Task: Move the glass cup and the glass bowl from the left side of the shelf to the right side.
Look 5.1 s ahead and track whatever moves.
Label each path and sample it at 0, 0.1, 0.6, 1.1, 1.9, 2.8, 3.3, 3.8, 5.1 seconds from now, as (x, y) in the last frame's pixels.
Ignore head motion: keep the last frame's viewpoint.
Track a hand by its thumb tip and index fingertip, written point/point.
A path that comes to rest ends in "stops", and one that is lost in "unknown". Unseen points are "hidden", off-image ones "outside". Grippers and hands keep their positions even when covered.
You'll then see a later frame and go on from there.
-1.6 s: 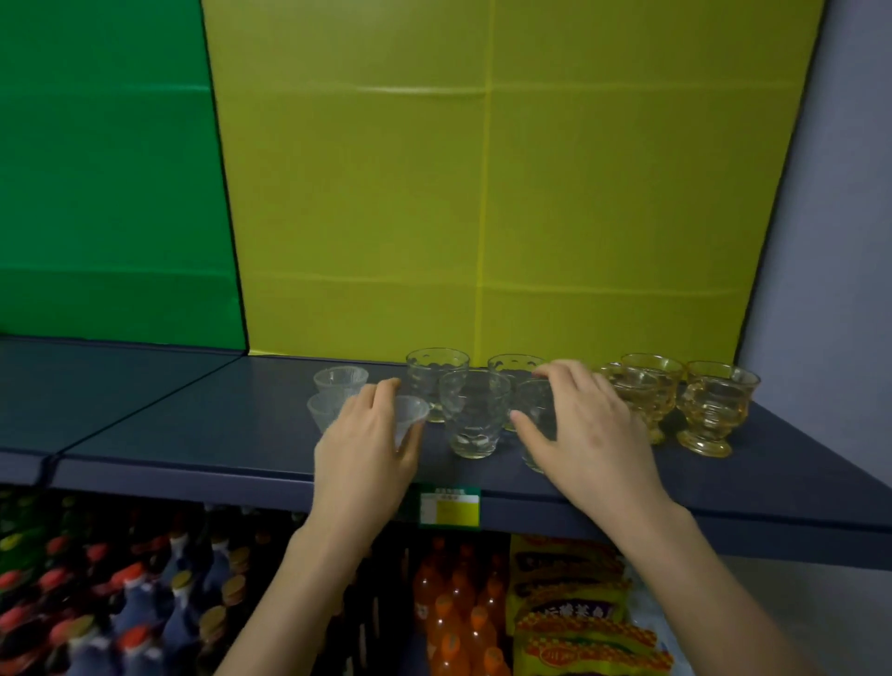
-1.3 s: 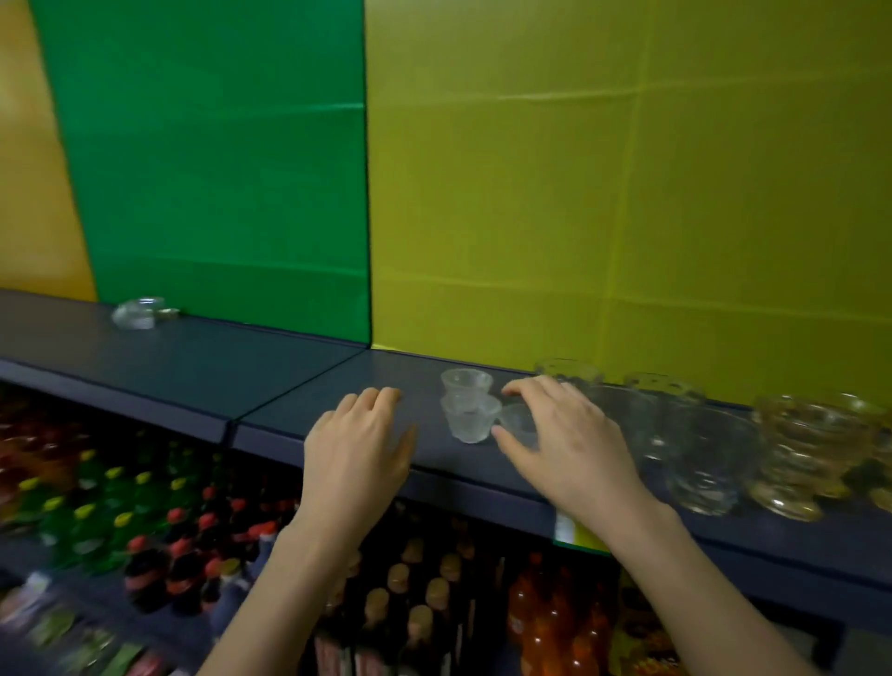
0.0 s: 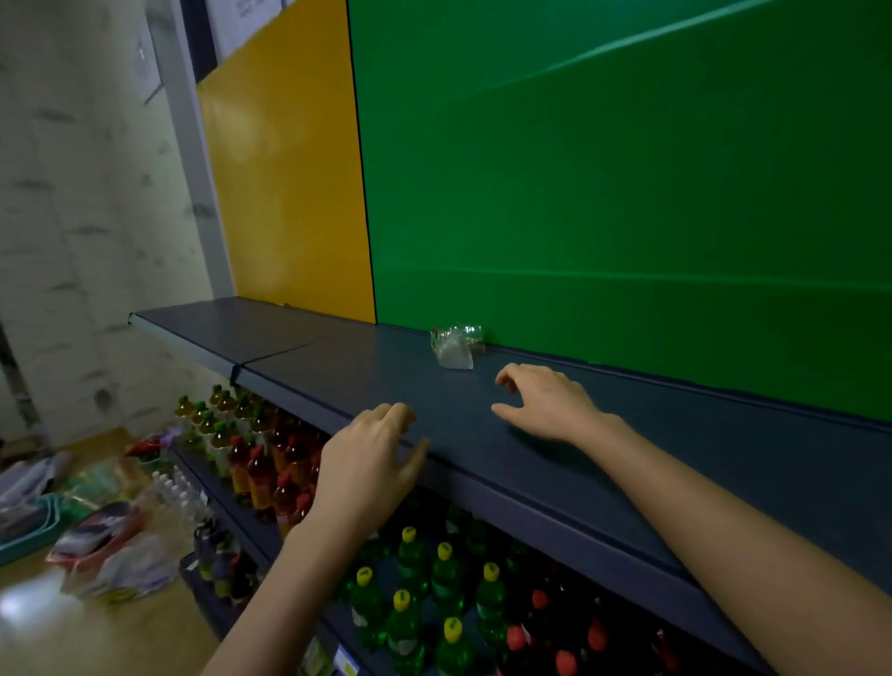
amber footed glass mug: (457, 337) (457, 337) (457, 337) (463, 338) (494, 346) (731, 425) outside outside hidden
small ribbed glass bowl: (454, 354) (454, 354) (454, 354) (464, 352) (504, 351) outside hidden outside hidden
left hand: (431, 429)/(417, 411) (425, 401)/(413, 382) (410, 347)/(405, 331) (429, 331)/(429, 307) (468, 345)/(470, 316) (717, 442)/(709, 375) outside outside unknown
right hand: (489, 401)/(496, 375) (474, 385)/(487, 363) (440, 351)/(471, 347) (438, 353)/(466, 340) (480, 363)/(519, 325) (875, 581)/outside outside outside unknown

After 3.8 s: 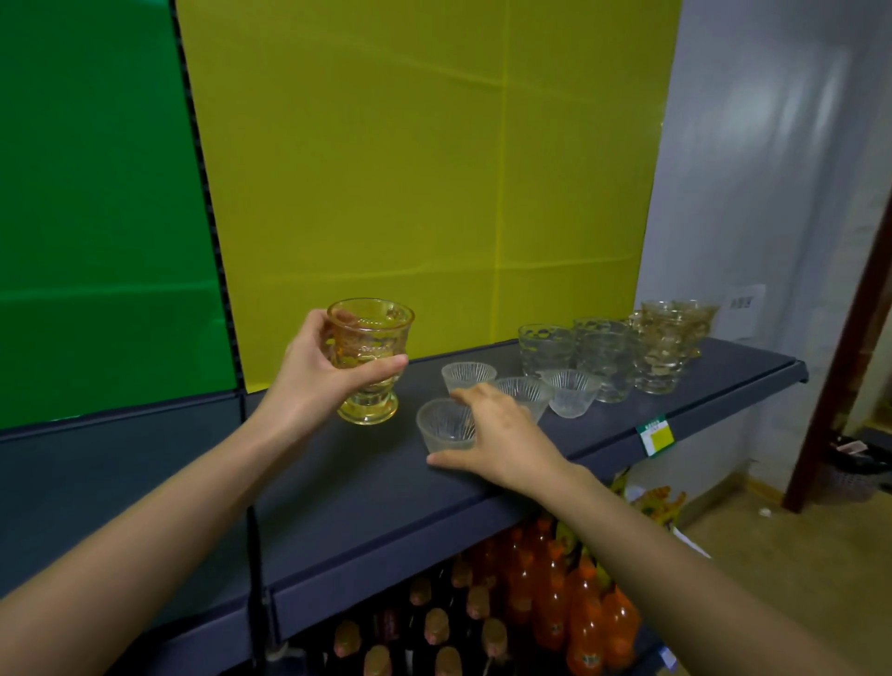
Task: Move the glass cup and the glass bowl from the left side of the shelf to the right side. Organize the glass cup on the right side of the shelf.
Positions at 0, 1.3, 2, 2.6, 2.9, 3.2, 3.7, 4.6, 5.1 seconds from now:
amber footed glass mug: (369, 358) (751, 342) (737, 344) (723, 335) stops
amber footed glass mug: hidden hidden (666, 321) (666, 321) (666, 321) (666, 321) (698, 314) (786, 275) (786, 275)
amber footed glass mug: (694, 328) (694, 328) (694, 328) (694, 328) (694, 328) (694, 328) (687, 309) (668, 307) (668, 307)
small ribbed glass bowl: (447, 426) (480, 414) stops
left hand: (405, 363)/(369, 322) (832, 342)/(778, 313) (792, 337)/(750, 314) (772, 327)/(735, 304) (788, 302)/(750, 295) (717, 280)/(691, 265) (686, 307)/(651, 291) (696, 282)/(647, 274) (730, 319)/(686, 301)
right hand: (424, 457)/(450, 386) (830, 369)/(812, 358) (777, 323)/(764, 319) (741, 289)/(725, 288) (716, 297)/(698, 286) (707, 299)/(678, 287) (712, 302)/(674, 292) (697, 290)/(674, 278) (762, 306)/(710, 299)

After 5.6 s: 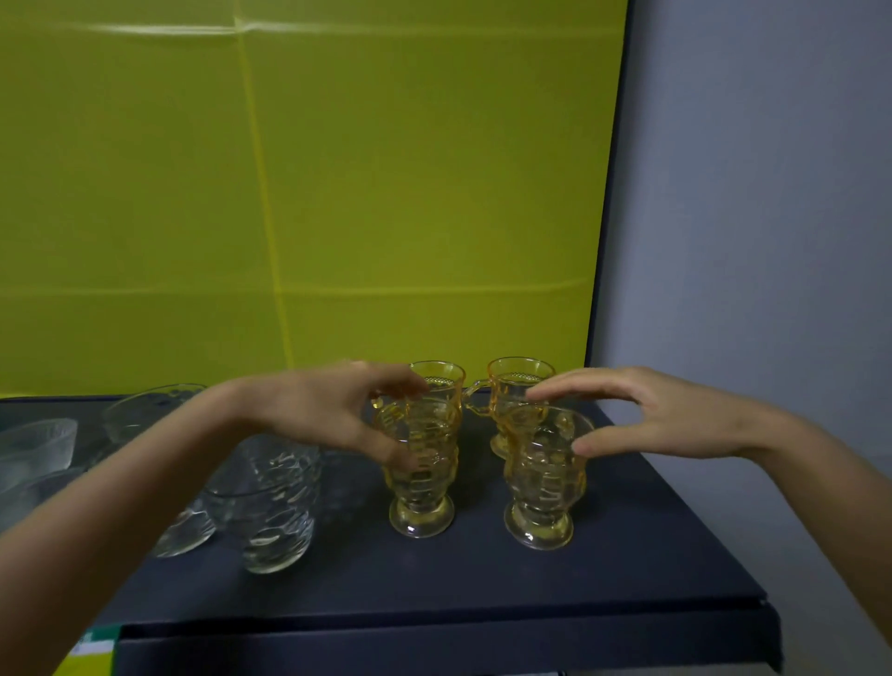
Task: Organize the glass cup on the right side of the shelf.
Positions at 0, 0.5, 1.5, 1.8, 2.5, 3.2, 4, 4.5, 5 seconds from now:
amber footed glass mug: (544, 477) (552, 473) (537, 453) stops
amber footed glass mug: (420, 468) (431, 467) (432, 459) stops
clear dimpled glass tumbler: (170, 505) (170, 505) (170, 505) (170, 505) (170, 505) (170, 505) (170, 505) (161, 489) (148, 486)
clear dimpled glass tumbler: (153, 421) (153, 421) (153, 421) (153, 421) (153, 421) (81, 436) outside stops
clear dimpled glass tumbler: (270, 425) (270, 425) (270, 425) (270, 425) (270, 425) (225, 437) (196, 418) stops
left hand: (424, 469)/(439, 394) (437, 471)/(445, 392) (450, 446)/(436, 388) (458, 446)/(436, 388) (249, 338)/(257, 337) (118, 430)/(171, 378) (183, 401)/(211, 349) (106, 495)/(194, 407) (105, 511)/(170, 404)
right hand: (558, 449)/(519, 399) (526, 447)/(532, 396) (526, 443)/(521, 381) (538, 445)/(522, 378) (404, 370)/(395, 355) (231, 423)/(257, 367) (270, 399)/(300, 356) (153, 480)/(230, 412) (176, 525)/(242, 413)

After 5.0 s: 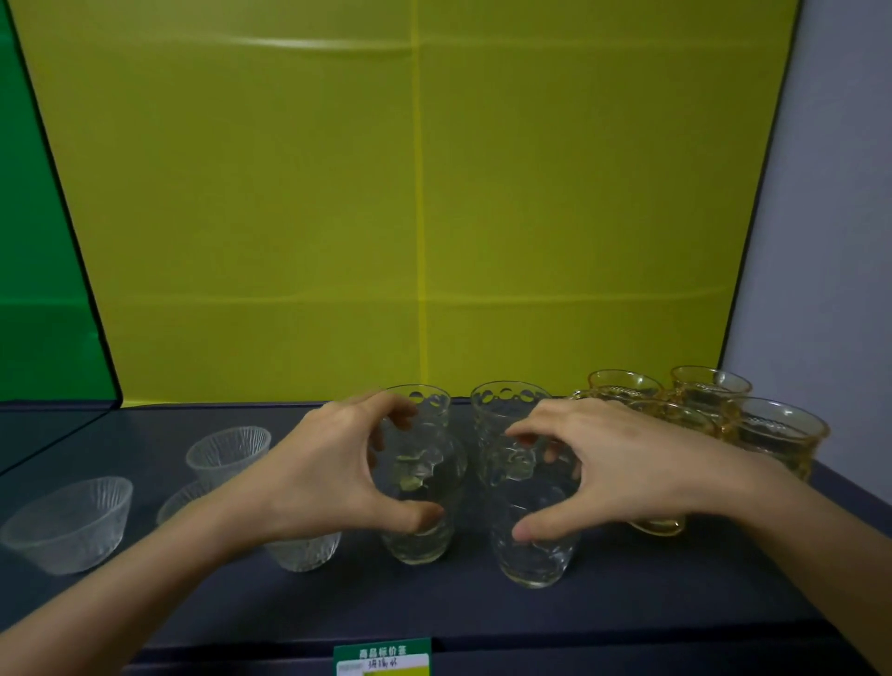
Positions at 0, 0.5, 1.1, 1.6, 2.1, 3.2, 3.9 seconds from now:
small ribbed glass bowl: (229, 454) (229, 454) (229, 454) (229, 454) (229, 454) (229, 454) (205, 455)
small ribbed glass bowl: (301, 537) (301, 537) (301, 537) (301, 537) (301, 537) (301, 537) (310, 467)
clear dimpled glass tumbler: (415, 495) (409, 344) (410, 388) (414, 419) (416, 419) (409, 407) (409, 407)
clear dimpled glass tumbler: (535, 513) (533, 351) (515, 365) (511, 409) (517, 419) (507, 415) (507, 415)
clear dimpled glass tumbler: (414, 422) (414, 422) (414, 422) (414, 422) (420, 442) (400, 435) (400, 435)
clear dimpled glass tumbler: (509, 425) (509, 425) (509, 425) (509, 425) (519, 443) (497, 440) (497, 440)
left hand: (444, 521)/(432, 413) (444, 363)/(405, 276) (443, 398)/(407, 335) (445, 407)/(417, 364) (426, 429)/(418, 361) (177, 461)/(209, 401) (208, 464)/(234, 418)
right hand: (504, 536)/(488, 422) (511, 360)/(499, 278) (484, 369)/(499, 305) (482, 403)/(496, 348) (486, 415)/(503, 363) (238, 522)/(267, 425) (268, 480)/(300, 416)

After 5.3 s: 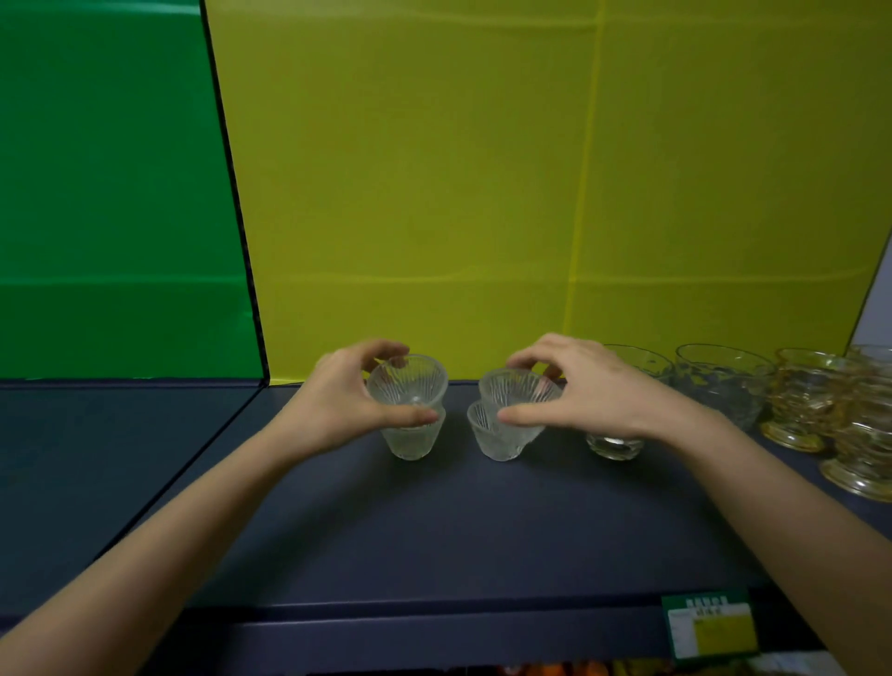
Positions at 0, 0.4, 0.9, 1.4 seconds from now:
small ribbed glass bowl: (407, 387) (413, 410) (416, 418) (418, 419)
small ribbed glass bowl: (517, 401) (501, 394) (497, 417) (501, 418)
left hand: (443, 419)/(417, 345) (442, 426)/(417, 368) (446, 433)/(421, 384) (441, 436)/(418, 384)
right hand: (490, 412)/(495, 360) (471, 402)/(490, 352) (471, 421)/(486, 378) (476, 425)/(490, 380)

